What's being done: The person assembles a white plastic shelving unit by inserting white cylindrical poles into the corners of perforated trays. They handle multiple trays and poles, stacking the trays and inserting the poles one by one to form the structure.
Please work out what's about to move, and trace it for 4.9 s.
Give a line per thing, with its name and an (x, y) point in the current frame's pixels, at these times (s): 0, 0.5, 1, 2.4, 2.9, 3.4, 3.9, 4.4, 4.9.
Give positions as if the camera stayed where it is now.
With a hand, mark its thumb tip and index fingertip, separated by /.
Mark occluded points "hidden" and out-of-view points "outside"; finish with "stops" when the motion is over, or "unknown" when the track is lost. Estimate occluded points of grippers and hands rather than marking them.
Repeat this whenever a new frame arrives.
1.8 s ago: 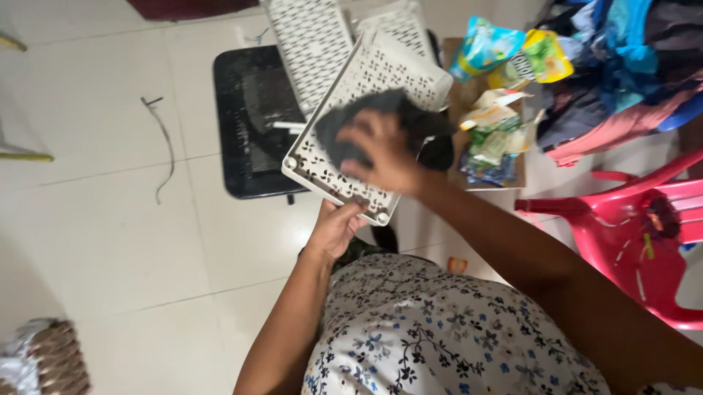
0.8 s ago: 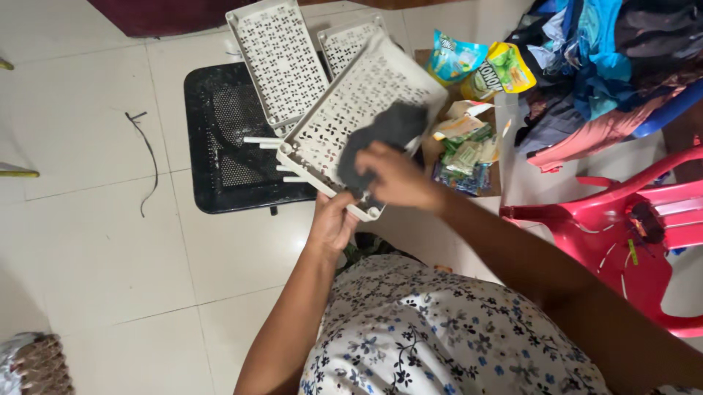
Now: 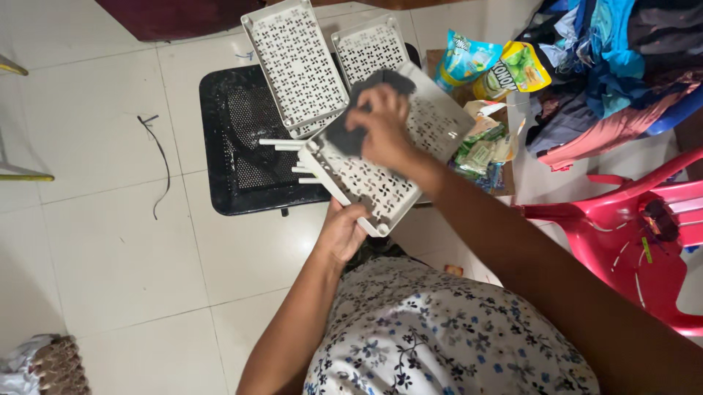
white perforated plastic tray: (387, 148) (339, 124) (372, 167) (362, 134) (359, 143) (344, 89) (371, 121) (373, 106) (334, 154)
dark grey cloth: (368, 108) (337, 146) (370, 154) (369, 103) (400, 87) (388, 120) (467, 104) (460, 112) (418, 95)
left hand: (365, 212)/(355, 172) (324, 185)/(327, 160) (363, 179)/(339, 141) (342, 155)/(336, 144) (340, 160)/(331, 148) (321, 133)/(310, 118) (340, 183)/(346, 185) (303, 152)/(292, 149) (287, 178)/(281, 165)
right hand: (369, 137)/(353, 130) (367, 204)/(345, 175) (407, 190)/(365, 160) (358, 92)/(374, 92) (390, 75)/(399, 81) (389, 113)/(389, 128) (485, 73)/(435, 74) (429, 112)/(423, 102) (433, 83)/(420, 77)

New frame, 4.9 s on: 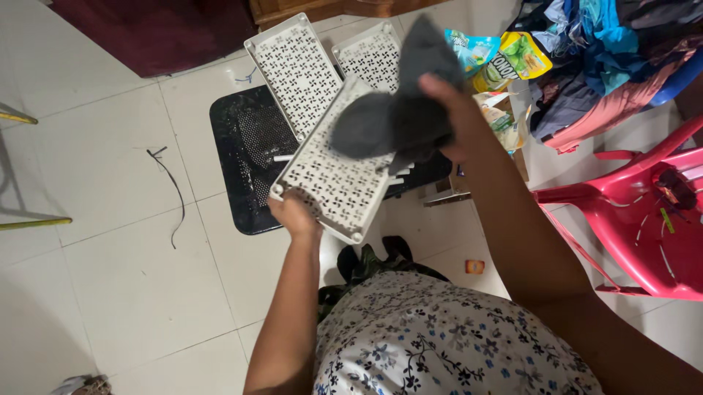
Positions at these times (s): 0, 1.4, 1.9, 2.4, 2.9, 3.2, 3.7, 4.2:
white perforated plastic tray: (338, 165) (214, 198) (225, 181) (284, 154) (278, 161) (250, 161) (243, 159) (350, 109)
dark grey cloth: (404, 110) (308, 156) (259, 176) (215, 194) stops
white perforated plastic tray: (370, 57) (370, 57) (370, 57) (370, 57) (341, 90) (346, 67) (291, 82) (265, 91)
left hand: (295, 192)/(288, 180) (204, 262)/(199, 254) (212, 253)/(213, 252) (279, 219)/(268, 214) (279, 226)/(266, 219) (261, 230)/(249, 215) (253, 231)/(238, 222) (335, 174)/(322, 168)
right hand: (428, 87)/(415, 82) (329, 147)/(329, 140) (317, 167)/(320, 168) (401, 142)/(397, 146) (403, 146)/(400, 148) (405, 128)/(403, 134) (340, 121)/(338, 128) (390, 151)/(395, 142)

